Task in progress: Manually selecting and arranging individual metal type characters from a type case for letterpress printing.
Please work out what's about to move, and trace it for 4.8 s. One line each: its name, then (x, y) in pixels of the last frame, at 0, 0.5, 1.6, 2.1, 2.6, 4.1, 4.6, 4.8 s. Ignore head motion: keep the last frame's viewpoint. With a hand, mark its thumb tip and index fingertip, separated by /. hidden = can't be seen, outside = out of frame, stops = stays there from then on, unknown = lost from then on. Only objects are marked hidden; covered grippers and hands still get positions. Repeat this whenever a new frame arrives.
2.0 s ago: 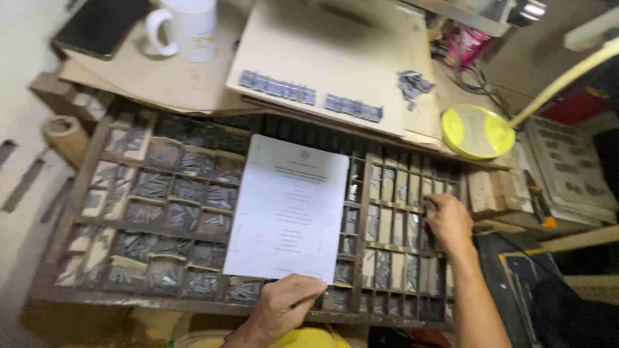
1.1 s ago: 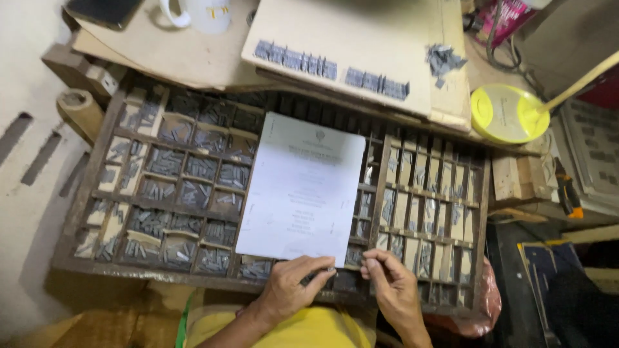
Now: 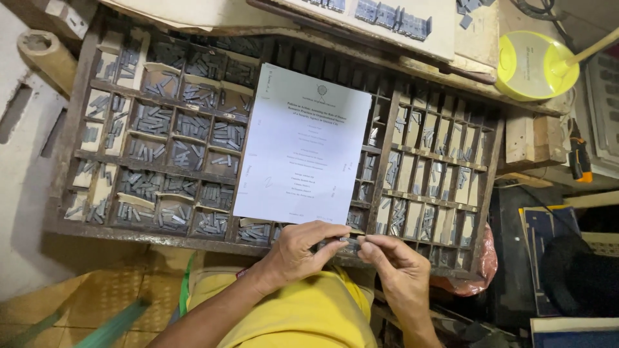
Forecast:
short row of gray metal type: (350, 244) (345, 250) (366, 254) (366, 256) (355, 259) (346, 256) stops
left hand: (347, 247)/(350, 229) (347, 252)/(352, 238) (341, 246)/(347, 234) (342, 246)/(346, 235) (350, 264)/(355, 243) (345, 262)/(351, 237) (346, 262)/(350, 239) (344, 264)/(355, 244)
right hand: (366, 248)/(365, 235) (354, 248)/(353, 239) (369, 262)/(371, 251) (374, 264)/(371, 254) (368, 264)/(361, 265) (353, 261)/(347, 258) stops

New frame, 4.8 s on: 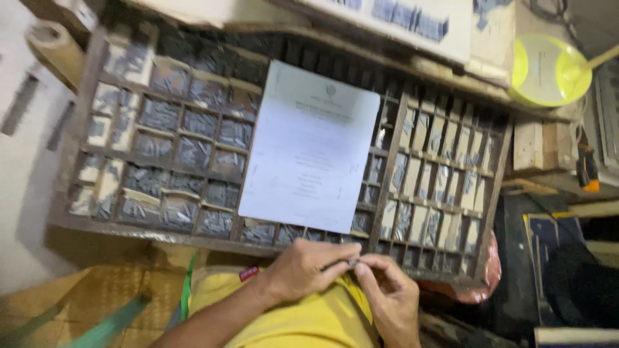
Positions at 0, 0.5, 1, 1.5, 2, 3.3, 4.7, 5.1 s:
short row of gray metal type: (352, 261) hidden hidden hidden (351, 251) (354, 257) (447, 41) (454, 40)
left hand: (349, 267)/(361, 248) (369, 269)/(372, 240) (367, 263)/(365, 251) (363, 266)/(367, 240) (353, 254)/(356, 232) (353, 262)/(357, 242) (285, 235)/(291, 201) (293, 244)/(296, 206)
right hand: (360, 267)/(356, 262) (350, 254)/(351, 261) (349, 254)/(347, 257) (352, 257)/(349, 256) (356, 259)/(356, 248) (363, 268)/(364, 258) (456, 45)/(455, 57) (458, 45)/(456, 37)

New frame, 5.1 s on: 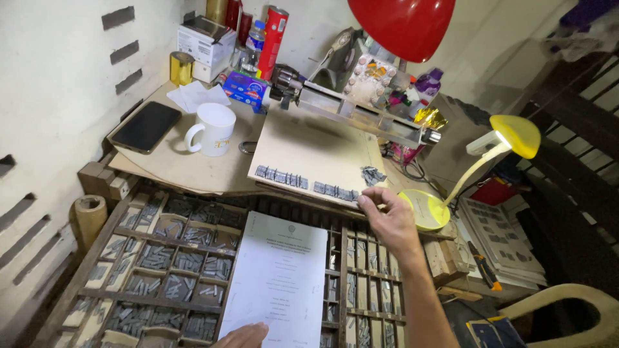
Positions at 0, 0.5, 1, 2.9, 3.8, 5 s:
left hand: outside/(270, 328) outside/(267, 332) outside/(267, 332) outside outside (243, 343)/(234, 343)

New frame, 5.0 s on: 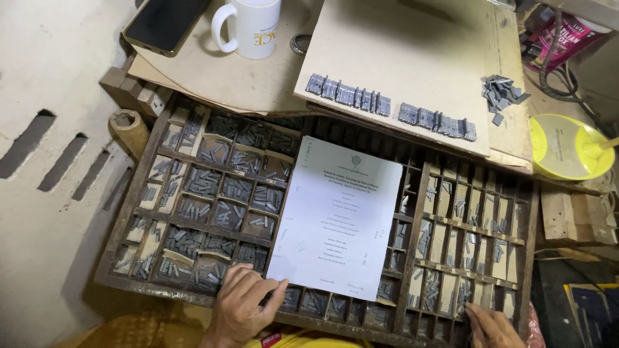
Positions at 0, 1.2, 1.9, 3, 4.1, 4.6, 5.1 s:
left hand: (287, 285)/(277, 285) (276, 285)/(265, 290) (273, 276)/(262, 284) (290, 295)/(293, 264) (287, 285)/(295, 271) (288, 293)/(293, 277) (288, 299)/(259, 327)
right hand: (471, 322)/(466, 306) (486, 317)/(482, 304) (478, 317)/(483, 314) (494, 304)/(484, 307) (487, 301)/(479, 303) unknown

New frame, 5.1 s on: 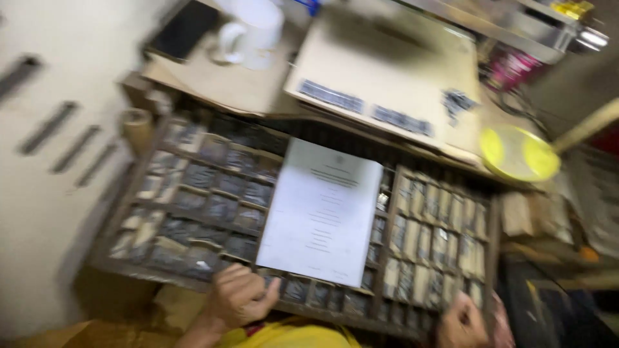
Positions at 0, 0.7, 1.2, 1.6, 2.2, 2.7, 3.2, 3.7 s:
left hand: (278, 278)/(251, 302) (281, 273)/(257, 305) (275, 276)/(270, 277) (279, 277)/(273, 287) (390, 300)/(402, 286) (351, 304)/(377, 296) (339, 303)/(351, 292) (345, 299)/(354, 283)
right hand: (465, 299)/(462, 299) (471, 300)/(464, 285) (412, 206)/(410, 195) (413, 198)/(410, 196) (422, 293)/(422, 278) (433, 304)/(424, 295) (477, 296)/(474, 294) (397, 290)/(400, 276)

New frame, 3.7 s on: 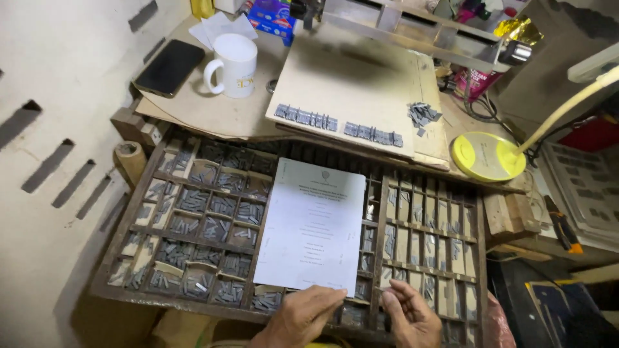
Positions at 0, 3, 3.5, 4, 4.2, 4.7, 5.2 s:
right hand: (388, 295)/(391, 282) (372, 108)/(368, 104) (356, 110)/(357, 112) (365, 109)/(350, 118) (360, 88)/(358, 101) (459, 142)/(450, 136) (394, 294)/(393, 291)

